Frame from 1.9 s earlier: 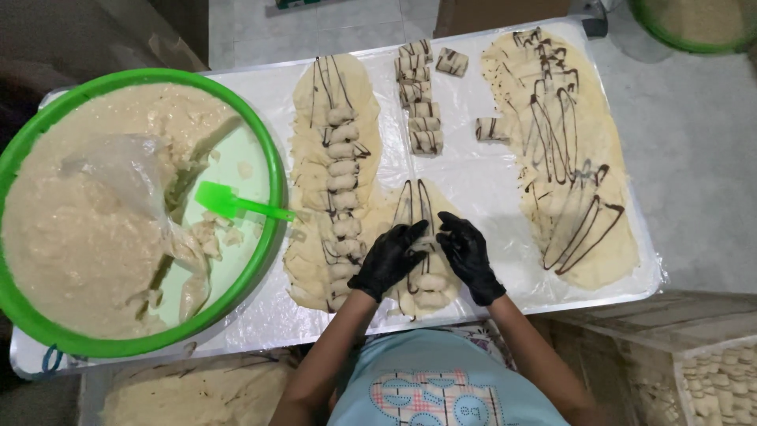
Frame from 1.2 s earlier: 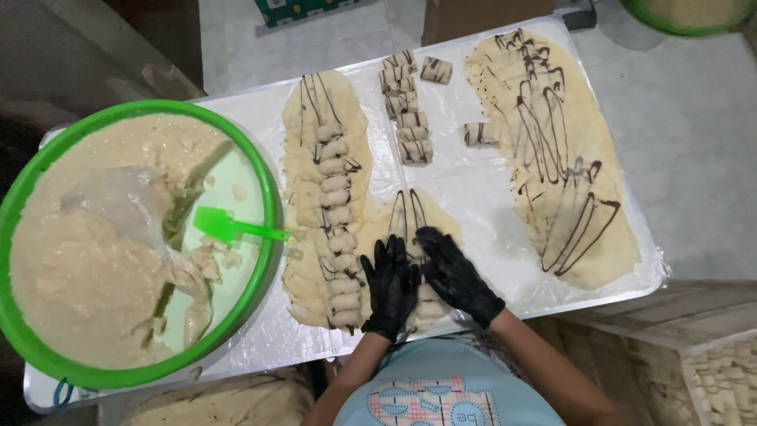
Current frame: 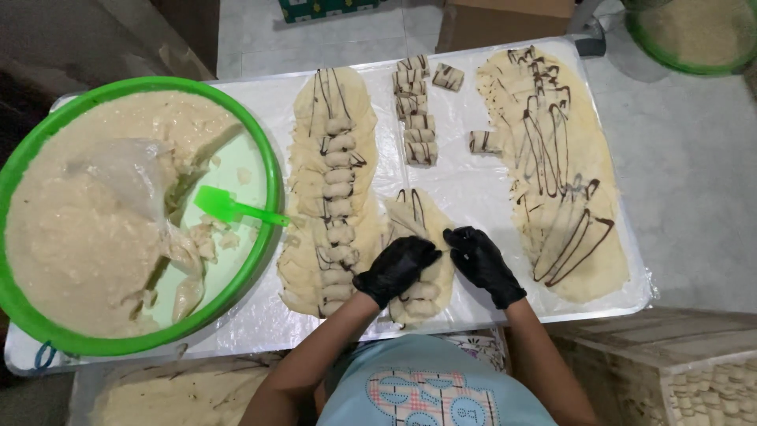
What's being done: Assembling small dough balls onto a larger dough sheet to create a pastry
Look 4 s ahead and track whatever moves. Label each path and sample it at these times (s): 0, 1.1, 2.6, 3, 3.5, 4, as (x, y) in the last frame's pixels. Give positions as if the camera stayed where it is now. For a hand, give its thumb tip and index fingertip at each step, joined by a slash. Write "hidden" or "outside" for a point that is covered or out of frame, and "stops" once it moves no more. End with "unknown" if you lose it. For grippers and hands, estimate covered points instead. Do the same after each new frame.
chocolate-striped dough wrapper with filling: (419, 237) (419, 235) (405, 210) (403, 195) (417, 171) (422, 175)
left hand: (427, 255)/(433, 242) (417, 215)/(408, 189) (404, 218)/(398, 196) (397, 193)/(390, 181) (402, 165)/(400, 150) (408, 287)/(414, 249)
right hand: (448, 249)/(446, 237) (421, 262)/(409, 251) (409, 215)/(408, 193) (404, 198)/(410, 175) (424, 170)/(433, 151) (446, 258)/(443, 246)

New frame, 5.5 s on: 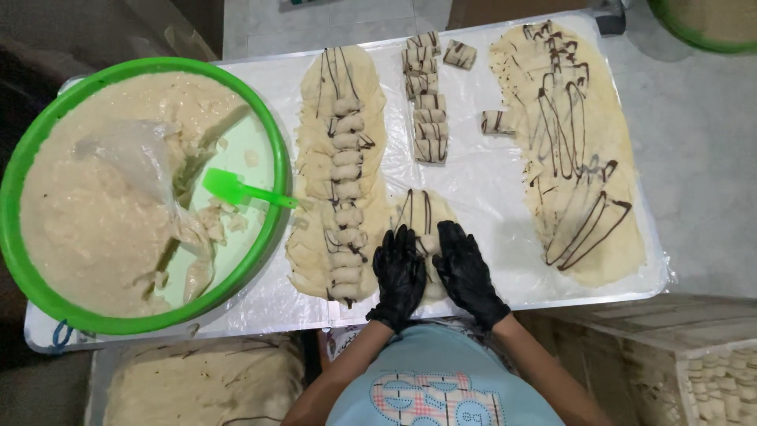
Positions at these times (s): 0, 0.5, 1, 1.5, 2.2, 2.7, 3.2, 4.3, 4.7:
chocolate-striped dough wrapper with filling: (427, 244) (427, 242) (428, 241) (434, 235) (432, 235) (427, 230) (423, 224) (419, 230) (419, 229)
left hand: (420, 259)/(410, 230) (418, 264)/(409, 233) (408, 239)/(408, 231) (442, 240)/(444, 224) (432, 232)/(435, 219) (431, 208)/(422, 183) (419, 202)/(411, 182) (394, 196)/(404, 188) (411, 211)/(404, 187)
right hand: (431, 257)/(437, 227) (440, 256)/(443, 227) (454, 250)/(450, 231) (457, 236)/(456, 229) (453, 231)/(451, 223) (430, 268)/(423, 249) (422, 261)/(421, 248) (424, 266)/(420, 255) (428, 260)/(423, 249)

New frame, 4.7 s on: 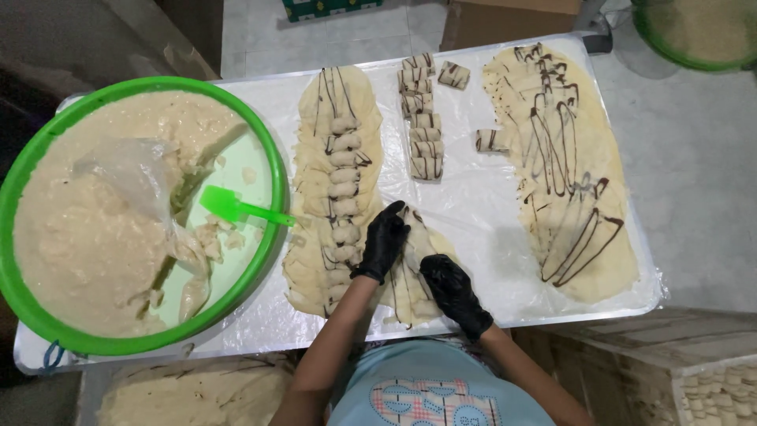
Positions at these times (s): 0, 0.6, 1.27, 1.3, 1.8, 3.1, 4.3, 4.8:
chocolate-striped dough wrapper with filling: (418, 243) (416, 258) (418, 246) (418, 243) (414, 235) (421, 185) stops
chocolate-striped dough wrapper with filling: (423, 309) (423, 309) (423, 309) (423, 309) (423, 309) (423, 309) (419, 273) (424, 275)
left hand: (410, 224)/(403, 200) (426, 272)/(418, 238) (411, 276)/(413, 240) (410, 268)/(408, 234) (410, 251)/(405, 226) (413, 189)/(407, 178) (418, 289)/(410, 264) (423, 304)/(407, 270)
right hand: (427, 273)/(422, 262) (425, 270)/(418, 250) (423, 254)/(417, 234) (421, 250)/(418, 229) (424, 245)/(424, 223) (423, 186)/(436, 162) (431, 288)/(427, 271) (443, 296)/(438, 271)

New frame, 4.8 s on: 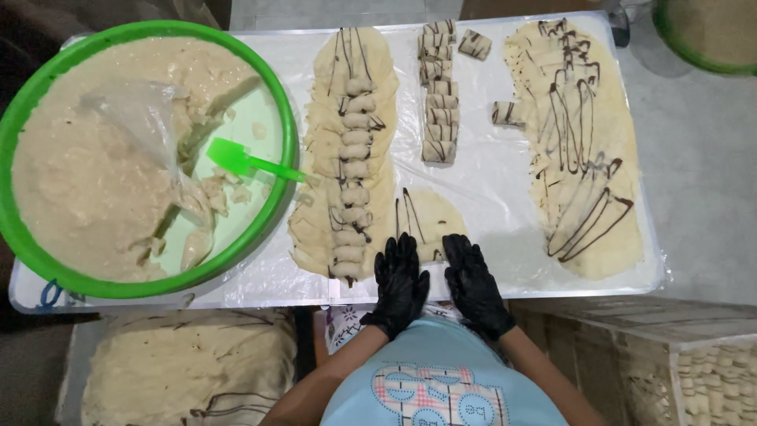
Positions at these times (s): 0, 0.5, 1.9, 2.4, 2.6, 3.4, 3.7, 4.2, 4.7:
chocolate-striped dough wrapper with filling: (431, 244) (431, 238) (430, 227) (443, 232) (444, 233) (426, 225) (436, 234) (435, 224) (432, 223)
left hand: (426, 274)/(413, 239) (437, 269)/(418, 235) (440, 261)/(445, 250) (436, 252)/(438, 229) (431, 244)/(431, 230) (423, 218)/(416, 197) (451, 210)/(450, 186) (429, 214)/(425, 186) (420, 216)/(418, 193)
right hand: (447, 267)/(445, 241) (440, 268)/(443, 234) (432, 234)/(438, 235) (468, 249)/(464, 233) (463, 249)/(461, 238) (426, 270)/(424, 259) (440, 255)/(441, 247) (415, 268)/(424, 249) (414, 264)/(419, 253)

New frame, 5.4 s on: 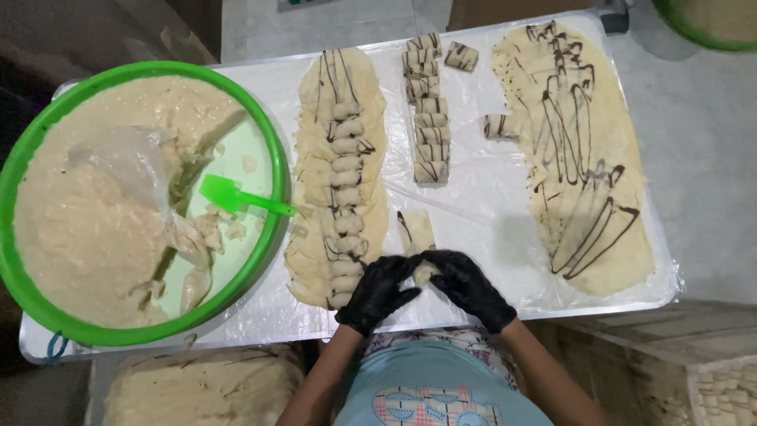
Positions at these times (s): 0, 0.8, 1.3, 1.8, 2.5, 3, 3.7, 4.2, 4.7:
chocolate-striped dough wrapper with filling: (421, 260) (416, 236) (413, 221) (419, 202) (429, 188) (431, 206) (429, 202) (430, 200) (434, 196)
left hand: (419, 290)/(418, 255) (412, 251)/(408, 229) (402, 225)/(399, 201) (394, 195)/(402, 187) (427, 198)/(415, 176) (436, 219)/(424, 189) (432, 212)/(416, 182) (436, 211)/(420, 171) (434, 186)/(437, 170)
right hand: (426, 275)/(423, 254) (426, 253)/(420, 235) (417, 222)/(422, 200) (418, 204)/(426, 181) (431, 197)/(445, 174) (433, 209)/(444, 187) (426, 191)/(426, 174) (427, 206)/(423, 172) (427, 205)/(426, 169)

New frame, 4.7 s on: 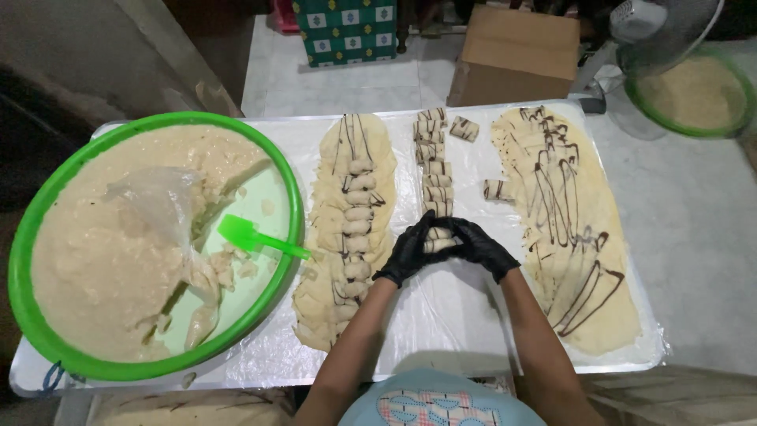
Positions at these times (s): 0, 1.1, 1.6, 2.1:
left hand: (441, 236)/(443, 222) (422, 204)/(441, 218) (438, 212)/(443, 220) (434, 210)/(429, 206)
right hand: (433, 252)/(433, 220) (452, 235)/(439, 203) (431, 203)/(436, 179) (437, 205)/(427, 201)

